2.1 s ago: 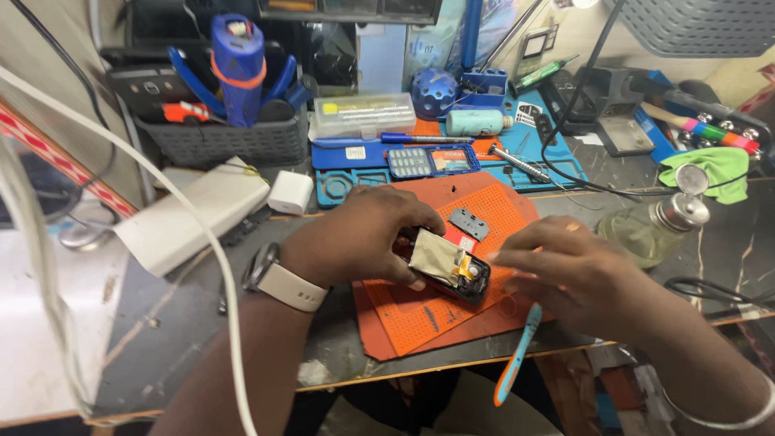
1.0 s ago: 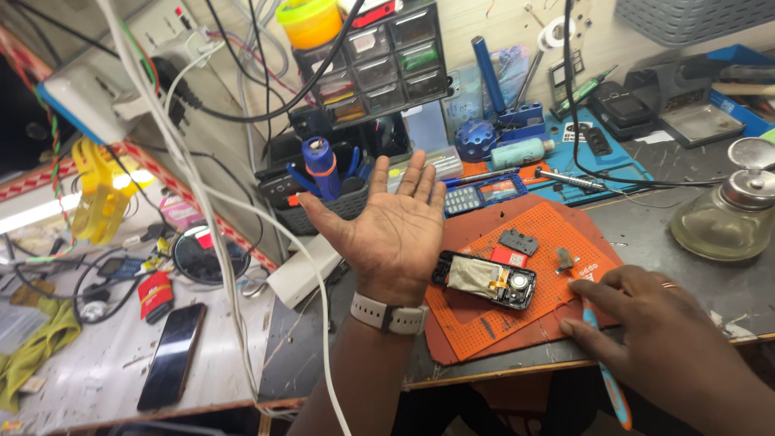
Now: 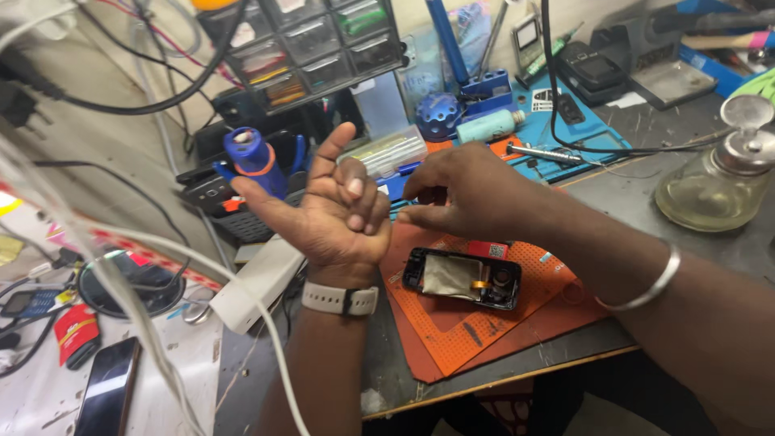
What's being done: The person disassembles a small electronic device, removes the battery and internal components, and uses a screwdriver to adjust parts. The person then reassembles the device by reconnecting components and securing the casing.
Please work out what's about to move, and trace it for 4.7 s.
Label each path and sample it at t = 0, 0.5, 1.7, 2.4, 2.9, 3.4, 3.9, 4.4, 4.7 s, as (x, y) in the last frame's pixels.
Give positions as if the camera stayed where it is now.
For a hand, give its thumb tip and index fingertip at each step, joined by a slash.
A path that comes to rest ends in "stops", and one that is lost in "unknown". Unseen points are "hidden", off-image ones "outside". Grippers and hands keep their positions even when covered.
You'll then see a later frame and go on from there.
opened black keypad phone: (463, 279) (463, 279) (463, 279) (445, 283) (447, 278) stops
silver precision screwdriver: (545, 154) (545, 154) (545, 154) (545, 154) (486, 158) (410, 228) (395, 259) stops
left hand: (228, 191)/(350, 128) (248, 184)/(375, 154) (476, 240)/(450, 222) (471, 259)/(454, 249) (471, 292)/(462, 249) (464, 309)/(471, 249) stops
right hand: (401, 220)/(405, 198) (425, 186)/(434, 172) (494, 329)/(492, 281) (583, 238)/(587, 218) (539, 153)/(534, 145) (500, 217)/(493, 203) (493, 243)/(481, 229) (494, 239)/(483, 225) (491, 235)/(482, 223)

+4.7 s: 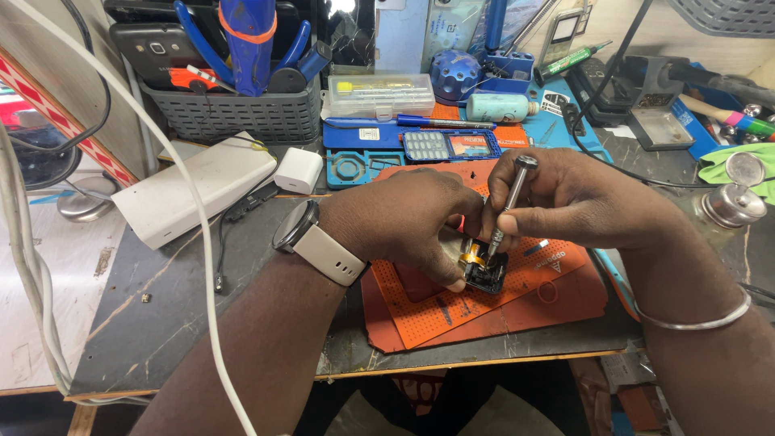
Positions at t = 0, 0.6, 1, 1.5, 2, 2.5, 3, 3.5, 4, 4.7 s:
right hand: (510, 223)/(500, 207) (509, 222)/(501, 210) (517, 219)/(512, 199) (513, 228)/(507, 208) (520, 222)/(516, 202) (520, 223)/(514, 203) (511, 227)/(503, 205) (513, 229)/(504, 209) (511, 223)/(504, 203) (510, 218)/(501, 201)

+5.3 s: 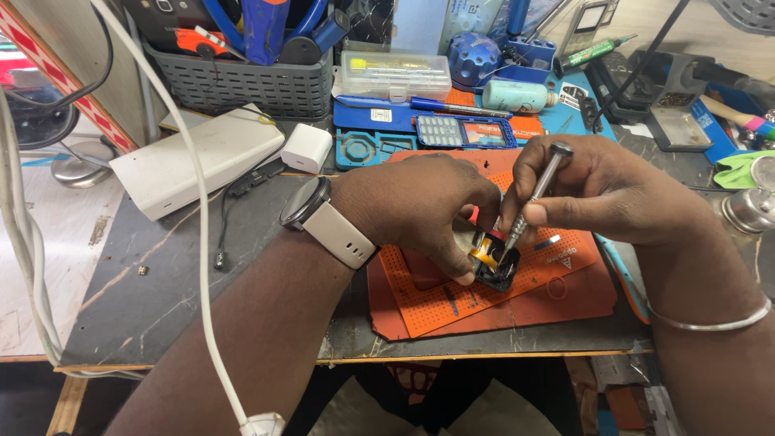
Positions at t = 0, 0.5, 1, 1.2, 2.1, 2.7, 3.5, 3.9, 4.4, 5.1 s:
silver precision screwdriver: (532, 202) (529, 203) (534, 198) (530, 201) (543, 224) (588, 189) (570, 178) (543, 188) (556, 193) (529, 212)
left hand: (464, 288)/(487, 229) (465, 285)/(485, 230) (463, 285)/(489, 228) (466, 286)/(488, 231) (462, 285)/(487, 226) (462, 286)/(481, 226) (464, 287)/(482, 229) (472, 291)/(489, 219) (481, 278)/(469, 244) (472, 285)/(481, 241)
right hand: (537, 213)/(527, 195) (523, 223)/(518, 213) (535, 212)/(531, 196) (531, 220)/(523, 199) (538, 251)/(530, 234) (577, 214)/(579, 190) (583, 176)/(569, 169) (518, 223)/(518, 205) (560, 163)/(530, 192) (537, 201)/(516, 216)

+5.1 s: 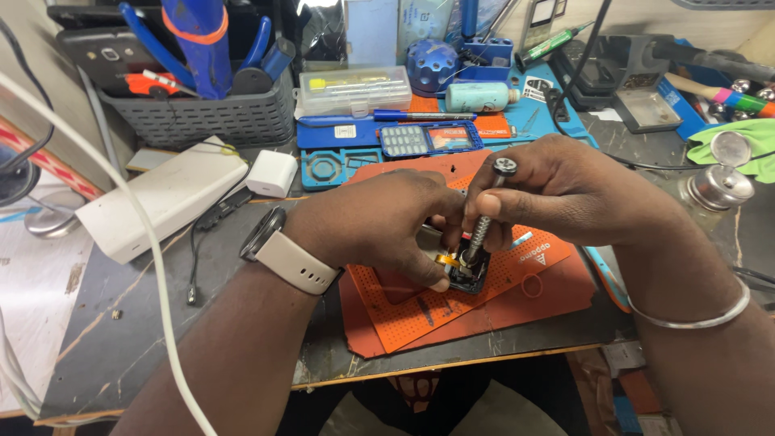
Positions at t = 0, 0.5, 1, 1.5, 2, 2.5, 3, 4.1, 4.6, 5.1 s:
opened black keypad phone: (446, 260) (444, 261) (439, 264) (440, 269) (437, 267) (441, 266) (441, 268) (429, 265) (430, 272) (441, 282)
silver precision screwdriver: (487, 216) (487, 211) (483, 163) (490, 214) (487, 218) (491, 217) (489, 217) (484, 219) (488, 215) (497, 217)
left hand: (442, 293)/(447, 248) (438, 296)/(441, 249) (463, 266)/(444, 246) (460, 259)/(442, 244) (452, 268)/(438, 248) (459, 278)/(446, 252) (459, 287)/(445, 253) (461, 293)/(452, 257) (468, 264)/(453, 243) (447, 280)/(456, 261)
right hand: (491, 205)/(477, 220) (493, 202)/(483, 216) (487, 186)/(500, 195) (458, 273)/(497, 246) (455, 282)/(479, 238) (464, 277)/(488, 248) (465, 281)/(487, 245) (478, 283)/(479, 236) (481, 287)/(496, 251) (490, 276)/(499, 251)

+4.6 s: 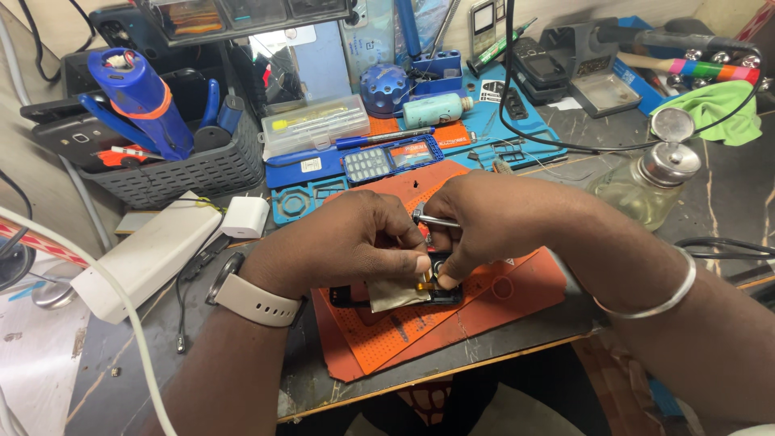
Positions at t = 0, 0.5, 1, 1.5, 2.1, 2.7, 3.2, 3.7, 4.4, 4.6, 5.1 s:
opened black keypad phone: (395, 286) (405, 294) (401, 292) (408, 287) (405, 285) (415, 279) (417, 287) (411, 286) (411, 286) (416, 282) (420, 287)
silver precision screwdriver: (443, 222) (452, 222) (453, 222) (461, 209) (457, 220) (467, 207) (468, 215) (467, 211) (464, 213) (467, 210) (476, 186)
left hand: (424, 274)/(415, 254) (407, 293)/(416, 272) (422, 284)/(413, 257) (391, 327)/(390, 267) (391, 318)/(388, 263) (461, 318)/(436, 220) (412, 336)/(428, 261) (406, 326)/(405, 261) (432, 325)/(420, 270) (439, 316)/(418, 245) (431, 332)/(428, 272)
right hand: (446, 292)/(458, 254) (452, 280)/(461, 254) (444, 271)/(452, 252) (451, 259)/(459, 250) (448, 275)/(452, 253) (455, 254)/(447, 242) (461, 278)/(441, 245) (440, 254)/(445, 236) (442, 266)/(449, 233) (448, 263)/(447, 234) (443, 219)/(465, 203)

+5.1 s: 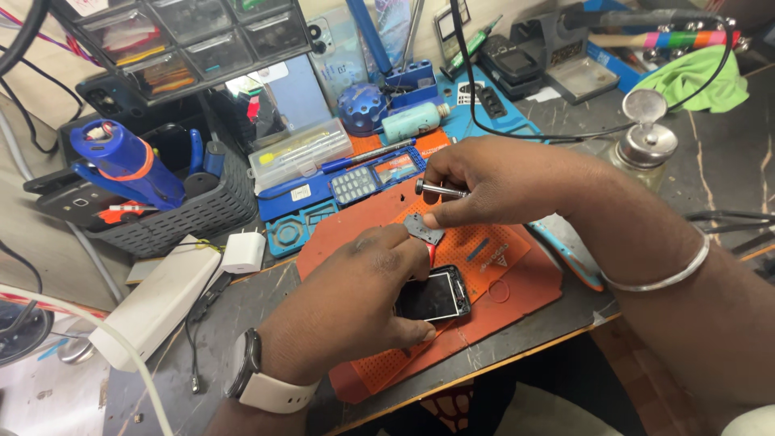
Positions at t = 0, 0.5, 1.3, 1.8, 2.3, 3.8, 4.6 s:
opened black keypad phone: (409, 299) (408, 295) (411, 301) (381, 290) (381, 295) (378, 302) (380, 313)
silver precision screwdriver: (452, 191) (439, 177) (434, 199) (431, 215) hidden (500, 258) (500, 258)
small dark grey plastic cover: (423, 229) (423, 229) (417, 225) (414, 222) (425, 219) (420, 286) (421, 290)
left hand: (426, 343)/(416, 283) (450, 333)/(434, 273) (444, 330)/(427, 287) (401, 321)/(419, 253) (401, 317)/(414, 258) (411, 324)/(405, 252) (410, 342)/(387, 261)
right hand: (424, 229)/(446, 208) (437, 184)/(442, 165) (422, 232)/(405, 200) (425, 248)/(391, 215) (423, 239)/(415, 204) (412, 275)/(412, 254) (414, 276)/(397, 255)

